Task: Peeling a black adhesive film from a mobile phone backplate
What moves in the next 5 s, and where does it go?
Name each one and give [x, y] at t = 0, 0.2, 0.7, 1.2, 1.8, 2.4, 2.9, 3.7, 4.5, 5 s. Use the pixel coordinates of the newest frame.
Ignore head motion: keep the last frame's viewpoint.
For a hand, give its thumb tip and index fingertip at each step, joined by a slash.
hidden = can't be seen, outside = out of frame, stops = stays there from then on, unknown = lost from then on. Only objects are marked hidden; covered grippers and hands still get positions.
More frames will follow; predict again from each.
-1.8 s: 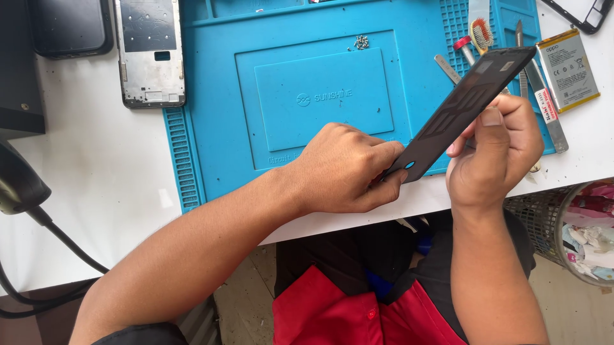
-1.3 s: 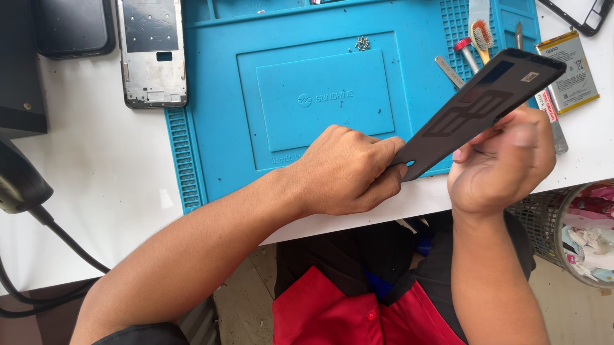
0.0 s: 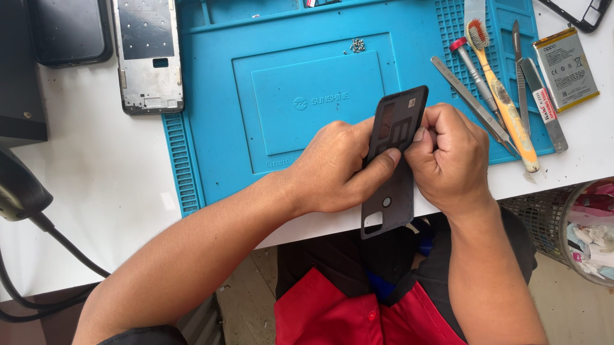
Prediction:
black phone backplate: [394, 161] [392, 150] [394, 155] [394, 147] [394, 163] [394, 159] [397, 158] [399, 168] stops
left hand: [392, 155]/[376, 153] [389, 144]/[376, 146] [391, 151]/[375, 149] [390, 146]/[375, 145] [391, 161]/[375, 152] [392, 158]/[378, 150] [394, 159]/[384, 148] [395, 167]/[383, 155] stops
right hand: [422, 130]/[422, 130] [429, 124]/[421, 134] [424, 130]/[427, 135] [432, 123]/[428, 126] [423, 130]/[429, 139] [425, 133]/[430, 140] [439, 128]/[429, 130] [433, 133]/[442, 146] [429, 135]/[435, 144] [437, 123]/[436, 136]

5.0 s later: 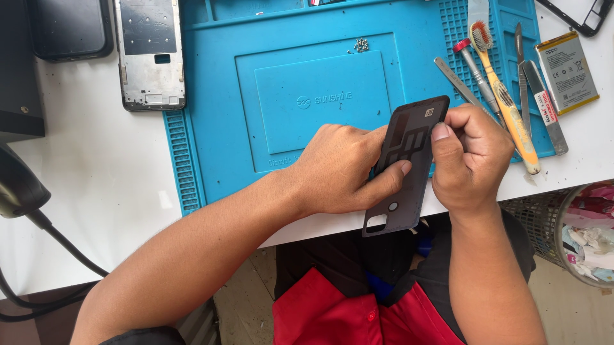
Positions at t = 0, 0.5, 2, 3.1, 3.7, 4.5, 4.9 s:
left hand: [402, 168]/[391, 151] [402, 176]/[384, 159] [404, 179]/[383, 164] [403, 175]/[388, 157] stops
right hand: [441, 124]/[439, 137] [437, 133]/[446, 149] [440, 138]/[447, 151] [453, 135]/[439, 137] stops

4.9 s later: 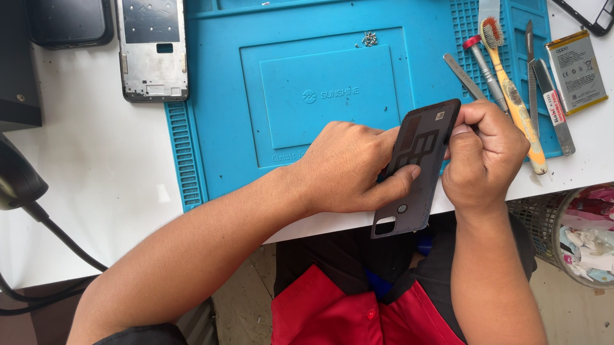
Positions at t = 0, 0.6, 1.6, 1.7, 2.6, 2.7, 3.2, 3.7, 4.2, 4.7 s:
right hand: [462, 131]/[447, 132] [461, 131]/[445, 131] [461, 131]/[446, 131] [461, 131]/[445, 131] [460, 132]/[446, 130] [460, 131]/[446, 130] [462, 132]/[449, 132] [460, 128]/[447, 129] [455, 121]/[456, 121] [453, 123]/[451, 120]

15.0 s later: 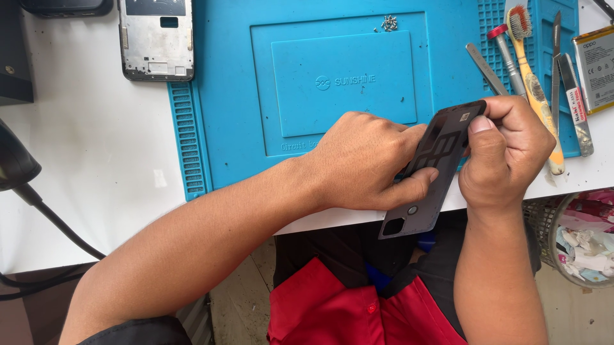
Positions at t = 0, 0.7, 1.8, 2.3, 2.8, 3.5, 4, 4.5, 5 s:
left hand: [430, 175]/[416, 149] [431, 177]/[406, 156] [429, 175]/[415, 149] [430, 176]/[417, 148] [430, 176]/[409, 152] stops

